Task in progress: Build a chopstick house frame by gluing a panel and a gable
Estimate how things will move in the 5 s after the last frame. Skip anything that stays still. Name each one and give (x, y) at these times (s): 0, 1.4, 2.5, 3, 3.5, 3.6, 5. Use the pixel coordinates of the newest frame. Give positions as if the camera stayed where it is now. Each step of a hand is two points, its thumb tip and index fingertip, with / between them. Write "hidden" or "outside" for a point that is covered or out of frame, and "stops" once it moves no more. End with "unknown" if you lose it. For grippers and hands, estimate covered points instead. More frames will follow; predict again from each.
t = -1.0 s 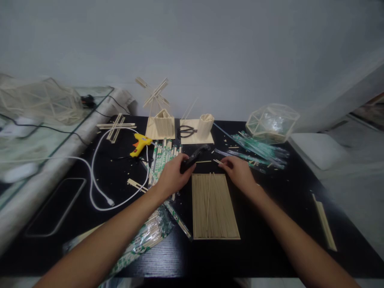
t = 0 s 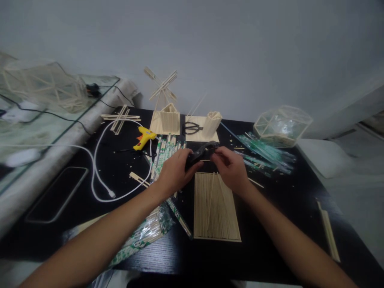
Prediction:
black cutting pliers: (201, 153) (200, 152) (200, 152) (200, 152) (195, 147) stops
bamboo chopstick: (223, 166) (221, 169) (224, 170) (226, 170) (233, 171) (236, 168) (195, 165)
left hand: (199, 162)/(193, 156) (197, 157)/(187, 165) (198, 158)/(186, 158) (198, 158)/(187, 157) (194, 152)/(187, 166) (197, 155)/(186, 166) (198, 163)/(194, 170)
right hand: (211, 154)/(209, 157) (207, 154)/(206, 157) (211, 154)/(212, 163) (212, 154)/(212, 163) (218, 149)/(213, 146) (223, 146)/(218, 141) (216, 175)/(218, 172)

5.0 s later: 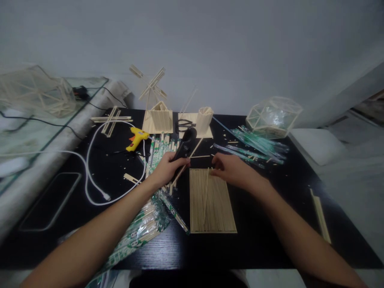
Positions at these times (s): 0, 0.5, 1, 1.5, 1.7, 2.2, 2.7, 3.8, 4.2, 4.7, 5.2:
black cutting pliers: (185, 145) (186, 146) (188, 146) (189, 148) (189, 148) (189, 148) (190, 149) (189, 148) (189, 148) (195, 144) (190, 162)
bamboo chopstick: (188, 162) (189, 162) (190, 161) (192, 161) (191, 162) (191, 162) (191, 163) (192, 161) (190, 165) (195, 171) (201, 148)
bamboo chopstick: (218, 195) (228, 185) (227, 154) (225, 154) (224, 156) (223, 157) (219, 159) (217, 159) (217, 160) (223, 162) (234, 156)
left hand: (190, 160)/(187, 167) (191, 161)/(187, 167) (192, 161)/(187, 168) (194, 163)/(184, 169) (193, 163)/(183, 168) (192, 163)/(183, 168) (193, 164)/(183, 170) (193, 164)/(183, 170) (196, 164)/(184, 172) (202, 158)/(187, 176) (195, 164)/(186, 163)
right hand: (210, 170)/(212, 167) (218, 166)/(213, 165) (227, 142)/(226, 143) (224, 146)/(222, 147) (222, 147)/(221, 151) (219, 149)/(218, 152) (216, 152)/(203, 142) (214, 154)/(204, 150) (215, 154)/(203, 149) (209, 157)/(200, 154) (220, 148)/(216, 142)

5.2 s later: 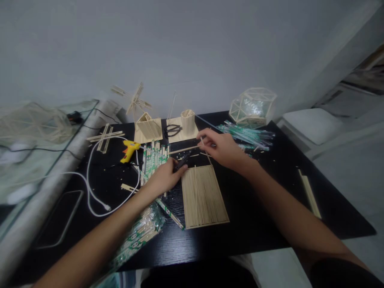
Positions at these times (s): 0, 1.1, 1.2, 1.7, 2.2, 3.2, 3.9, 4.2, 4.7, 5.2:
black cutting pliers: (180, 164) (154, 134) (156, 137) (156, 111) (209, 134) (208, 132) (207, 135) (207, 135) (203, 135) (203, 136)
bamboo chopstick: (184, 150) (184, 147) (183, 146) (183, 145) (198, 156) stops
left hand: (184, 165)/(178, 165) (175, 151)/(169, 145) (176, 152)/(170, 147) (170, 130)/(164, 131) (195, 147)/(197, 142) (194, 145)/(197, 140) (195, 143)/(197, 143) (196, 144)/(197, 143) (192, 144)/(194, 144) (191, 145)/(194, 142)
right hand: (201, 147)/(196, 141) (203, 145)/(197, 139) (203, 145)/(197, 139) (202, 150)/(200, 148) (200, 151)/(200, 152) (201, 152)/(198, 152) (199, 149)/(198, 148) (199, 151)/(197, 148) (198, 146)/(198, 144) (201, 146)/(200, 145)

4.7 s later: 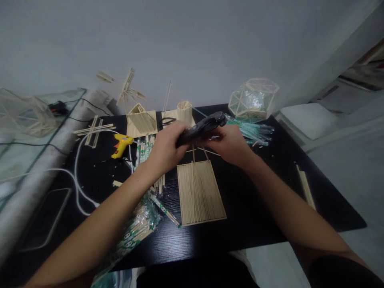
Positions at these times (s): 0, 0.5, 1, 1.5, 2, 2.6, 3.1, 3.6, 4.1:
black cutting pliers: (201, 129) (202, 130) (202, 129) (202, 131) (208, 132) (202, 131) (160, 150) (148, 155) (136, 161)
left hand: (189, 139)/(191, 138) (188, 139)/(191, 137) (188, 140)/(190, 138) (188, 140)/(191, 136) (190, 141)/(195, 137) (194, 141)/(195, 140) (160, 155)/(148, 153) (171, 166)/(168, 160) (189, 171)/(186, 176)

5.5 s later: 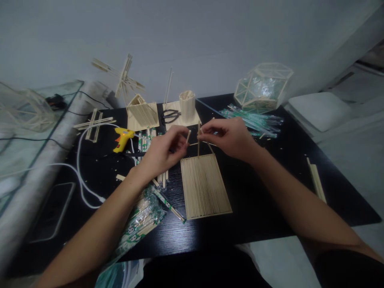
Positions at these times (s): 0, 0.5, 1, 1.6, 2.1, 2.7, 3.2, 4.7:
left hand: (187, 147)/(189, 136) (190, 142)/(192, 139) (189, 142)/(192, 139) (190, 142)/(194, 138) (190, 143)/(196, 129) (192, 136)/(194, 132) stops

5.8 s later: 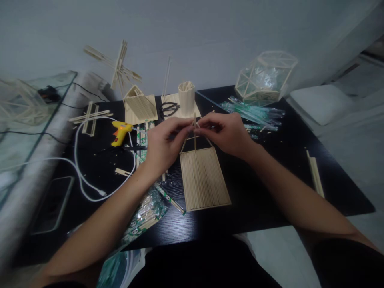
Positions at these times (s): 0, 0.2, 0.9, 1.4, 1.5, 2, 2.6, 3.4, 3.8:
left hand: (192, 128)/(195, 123) (193, 128)/(194, 123) (194, 127)/(193, 125) (193, 127)/(194, 124) (193, 127)/(193, 124) (194, 128)/(195, 124) (194, 128)/(196, 123) (192, 127)/(189, 122) (188, 126)/(183, 120)

